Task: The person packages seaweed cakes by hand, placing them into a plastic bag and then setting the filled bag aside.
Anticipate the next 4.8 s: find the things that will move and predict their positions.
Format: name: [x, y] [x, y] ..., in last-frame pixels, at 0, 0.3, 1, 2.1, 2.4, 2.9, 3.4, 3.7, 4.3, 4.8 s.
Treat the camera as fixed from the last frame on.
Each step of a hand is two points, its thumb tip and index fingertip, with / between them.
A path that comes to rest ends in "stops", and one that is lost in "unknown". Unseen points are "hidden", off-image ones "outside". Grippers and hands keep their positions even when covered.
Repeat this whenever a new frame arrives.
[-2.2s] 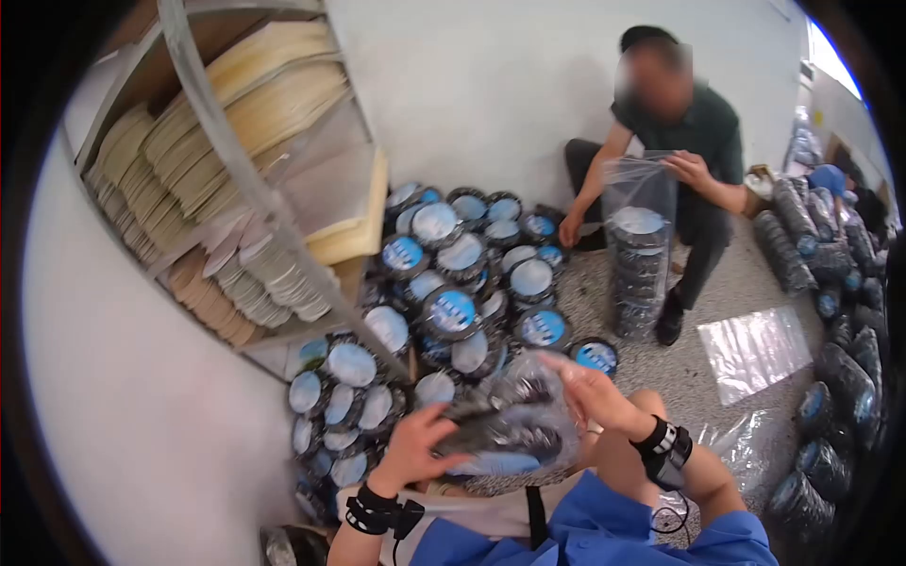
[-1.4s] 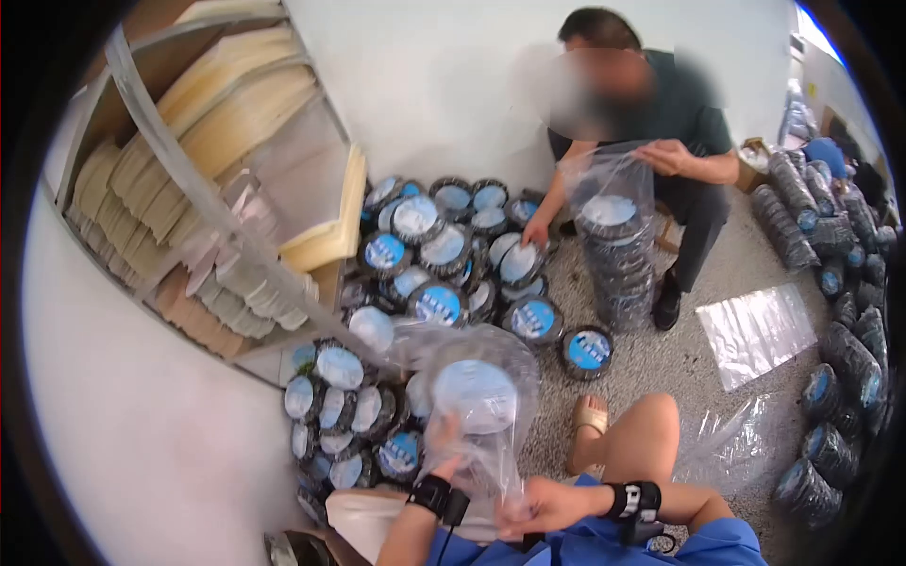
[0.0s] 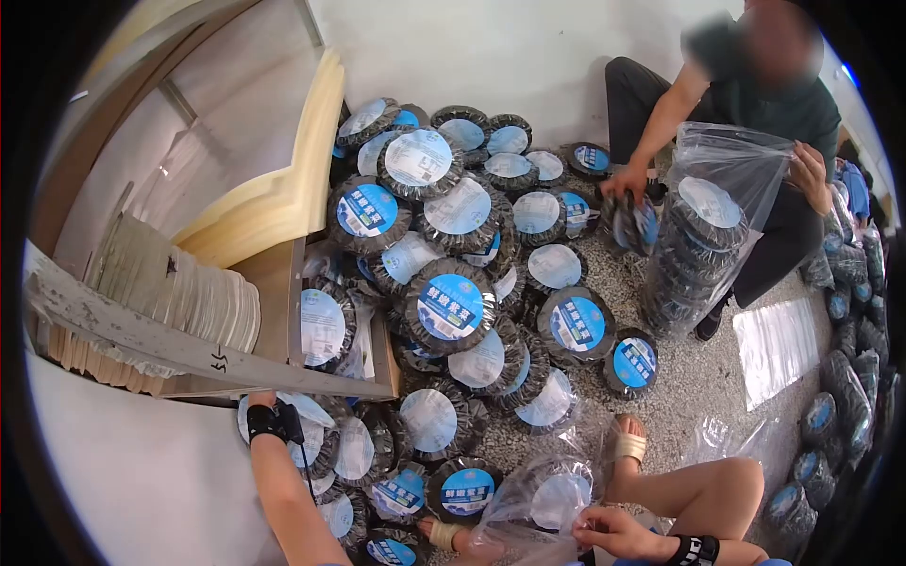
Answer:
clear plastic bag: [538, 509] [551, 526] [643, 540] [617, 508] [615, 515] [588, 515] [586, 529] outside [596, 530] [558, 515]
stack of round wrapped seaweed cakes: [558, 498] [578, 519] [644, 538] hidden hidden hidden hidden hidden hidden hidden
stack of round wrapped seaweed cakes: [304, 413] [302, 420] outside [624, 520] [632, 522] [593, 522] [587, 539] hidden hidden hidden
stack of round wrapped seaweed cakes: [355, 449] [355, 449] [355, 449] [355, 449] [355, 449] [373, 479] [444, 503] outside [593, 510] [555, 510]
left hand: [285, 367]/[281, 367] [292, 440]/[294, 439] [568, 562]/[570, 547] [568, 515]/[548, 502] [510, 531]/[481, 523] [357, 491]/[346, 487] [423, 524]/[403, 493] [580, 559]/[561, 539] outside/[466, 563] [324, 454]/[315, 457]
right hand: [578, 533]/[577, 533] [582, 544]/[576, 542] outside/[620, 563] [679, 496]/[666, 498] [691, 489]/[679, 488] [665, 501]/[659, 498] [644, 503]/[635, 499] outside [710, 490]/[711, 494] [669, 478]/[670, 484]

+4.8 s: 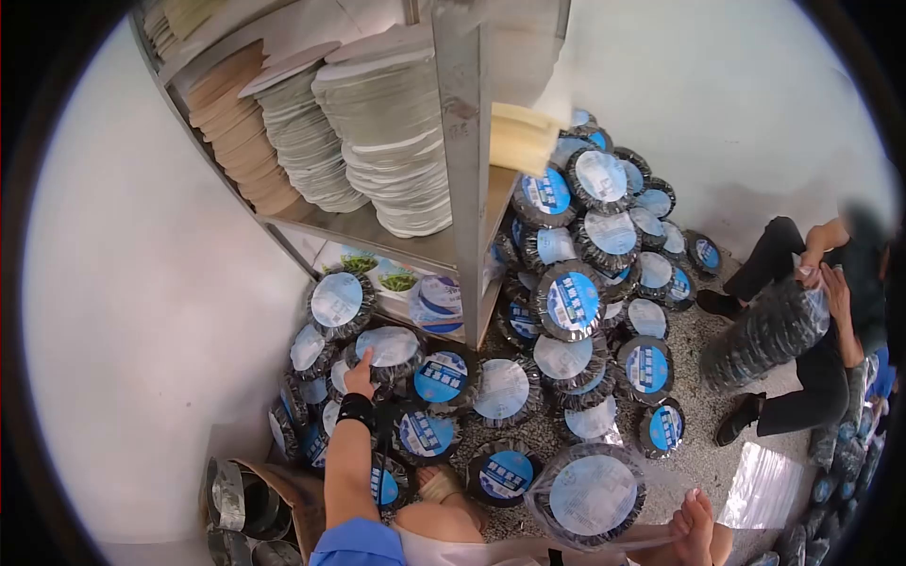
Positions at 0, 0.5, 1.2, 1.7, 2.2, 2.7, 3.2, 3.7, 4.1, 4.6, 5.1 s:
clear plastic bag: [595, 498] [612, 508] outside [690, 503] [681, 480] [701, 530] outside outside hidden outside outside
stack of round wrapped seaweed cakes: [386, 350] [400, 396] [595, 522] [685, 491] [676, 478] [690, 511] hidden hidden hidden hidden hidden
stack of round wrapped seaweed cakes: [442, 378] [442, 378] [442, 378] [442, 378] [498, 398] [616, 453] [650, 558] outside outside outside outside
left hand: [380, 363]/[365, 362] [363, 394]/[367, 391] [578, 515]/[575, 513] [424, 399]/[425, 414] [474, 395]/[481, 395] [592, 471]/[604, 442] [668, 558]/[647, 541] outside outside outside outside
right hand: [692, 495]/[691, 501] [705, 502]/[702, 505] outside [762, 510]/[761, 512] [752, 492]/[746, 499] [747, 518]/[742, 521] outside unknown

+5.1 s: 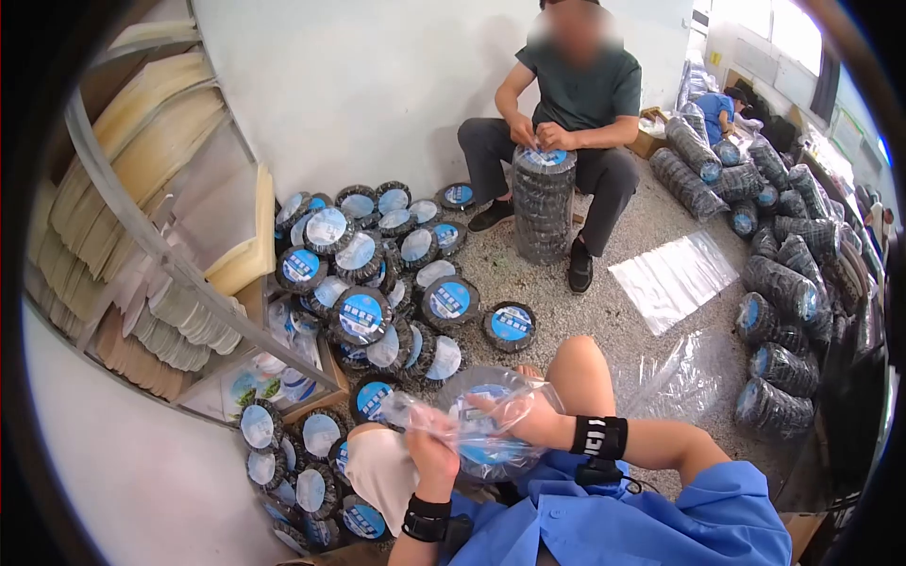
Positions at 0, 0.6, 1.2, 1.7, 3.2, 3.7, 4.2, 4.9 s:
clear plastic bag: [478, 424] [486, 417] [465, 406] [438, 460] [501, 407] [504, 401] [512, 407] [542, 372]
stack of round wrapped seaweed cakes: [484, 427] [483, 418] [467, 412] [433, 455] [486, 404] [487, 396] [503, 397] [526, 334]
left hand: [421, 412]/[430, 424] [404, 399]/[413, 411] [398, 401]/[409, 390] [476, 387]/[475, 382] [441, 368]/[438, 367] [461, 371]/[461, 366] [486, 388]/[475, 349] [412, 357]/[419, 360]
right hand: [499, 425]/[483, 407] [557, 386]/[530, 359] [500, 350]/[492, 367] [444, 442]/[430, 433] [487, 406]/[481, 399] [473, 390]/[467, 387] [492, 373]/[493, 366] [520, 327]/[529, 314]

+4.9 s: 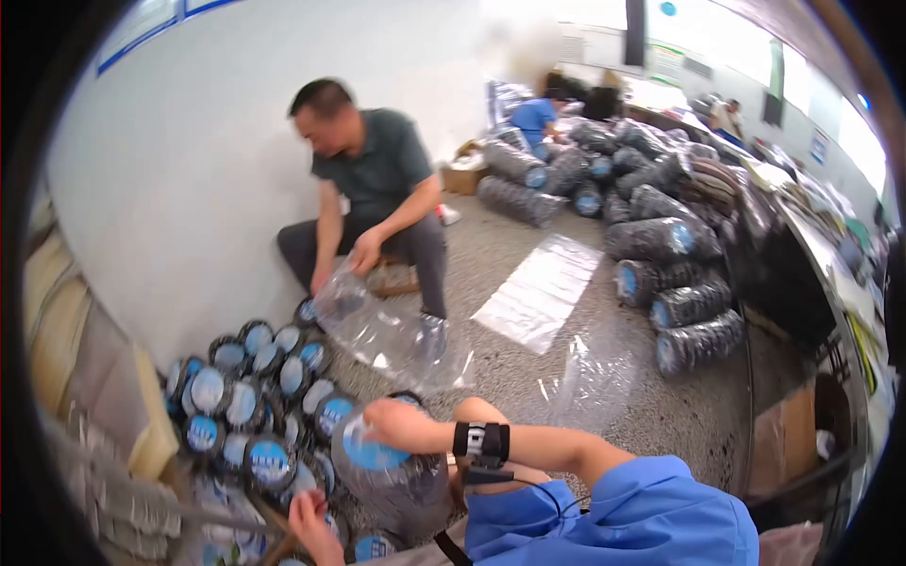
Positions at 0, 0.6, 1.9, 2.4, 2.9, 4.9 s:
clear plastic bag: [392, 474] [646, 238] stops
clear plastic bag: [592, 379] [592, 379] [553, 404] [295, 484] [286, 503] hidden
stack of round wrapped seaweed cakes: [375, 441] [678, 238] stops
left hand: [301, 494]/[309, 493] [362, 487]/[361, 486] outside outside outside unknown
right hand: [371, 436]/[375, 420] [629, 265]/[629, 267] [489, 410]/[486, 415] [335, 465]/[339, 471] [327, 491]/[323, 490] unknown

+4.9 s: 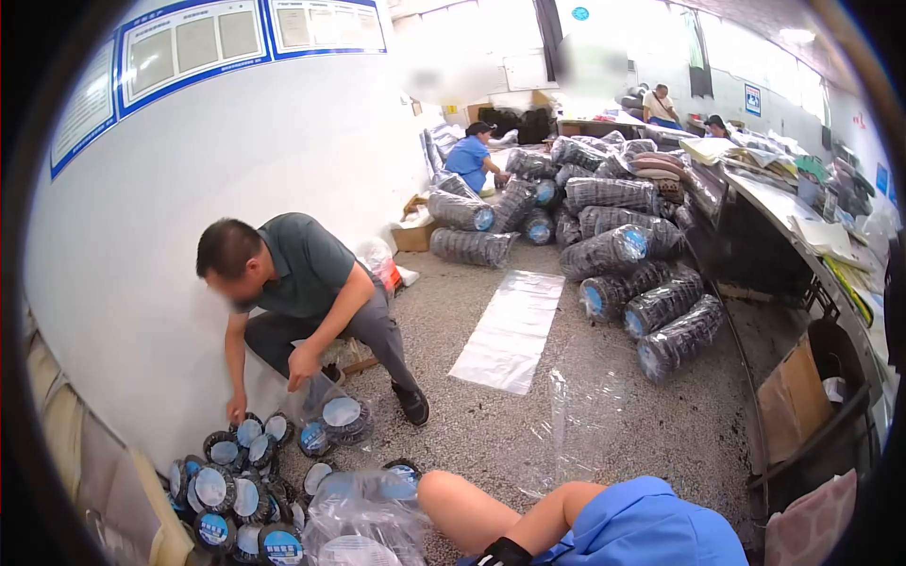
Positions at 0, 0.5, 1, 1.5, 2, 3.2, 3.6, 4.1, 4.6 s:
clear plastic bag: hidden [331, 556] [327, 562] outside outside outside outside [384, 549] [355, 533]
stack of round wrapped seaweed cakes: outside outside outside outside outside outside outside outside [361, 539]

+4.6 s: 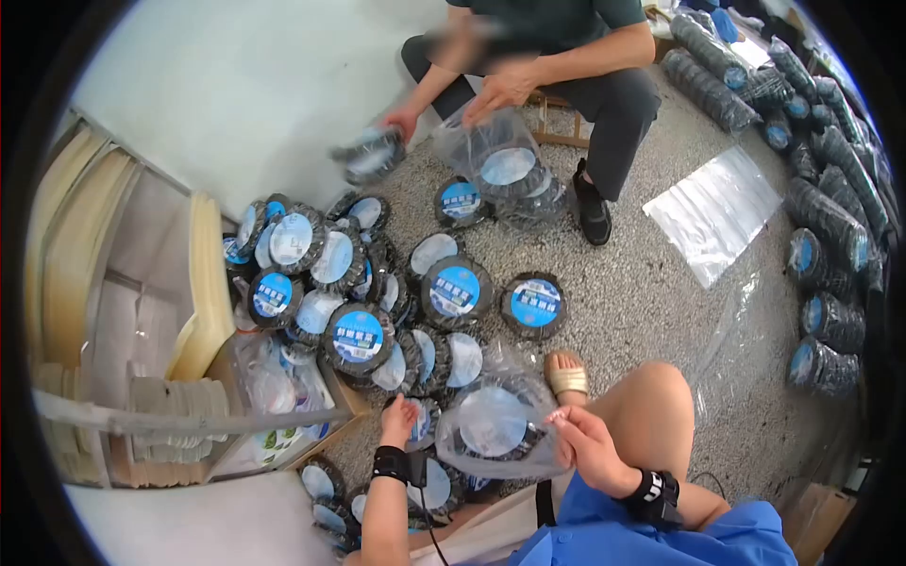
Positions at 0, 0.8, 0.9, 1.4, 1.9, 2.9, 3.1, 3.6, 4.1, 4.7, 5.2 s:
clear plastic bag: [498, 420] [497, 421] [499, 423] [507, 456] [491, 427] [495, 425] [498, 421] [543, 402] [524, 409] [502, 416] [491, 373]
stack of round wrapped seaweed cakes: [413, 422] [415, 382] [443, 438] [512, 427] [508, 410] [509, 421] [514, 413] hidden hidden hidden hidden
stack of round wrapped seaweed cakes: [430, 485] [430, 485] [430, 485] [430, 485] [415, 477] [459, 385] [459, 381] hidden hidden [499, 414] [498, 369]
left hand: [397, 394]/[406, 400] [392, 408]/[395, 394] [409, 450]/[410, 429] [474, 450]/[467, 444] [436, 462]/[442, 452] [447, 368]/[432, 364] [442, 361]/[429, 360] [447, 370]/[436, 359] unknown
right hand: [560, 418]/[546, 424] [556, 410]/[542, 400] [556, 418]/[541, 405] [537, 496]/[527, 495] [586, 394]/[569, 398] [579, 397]/[562, 399] [583, 398]/[565, 395] [560, 397]/[549, 392] unknown

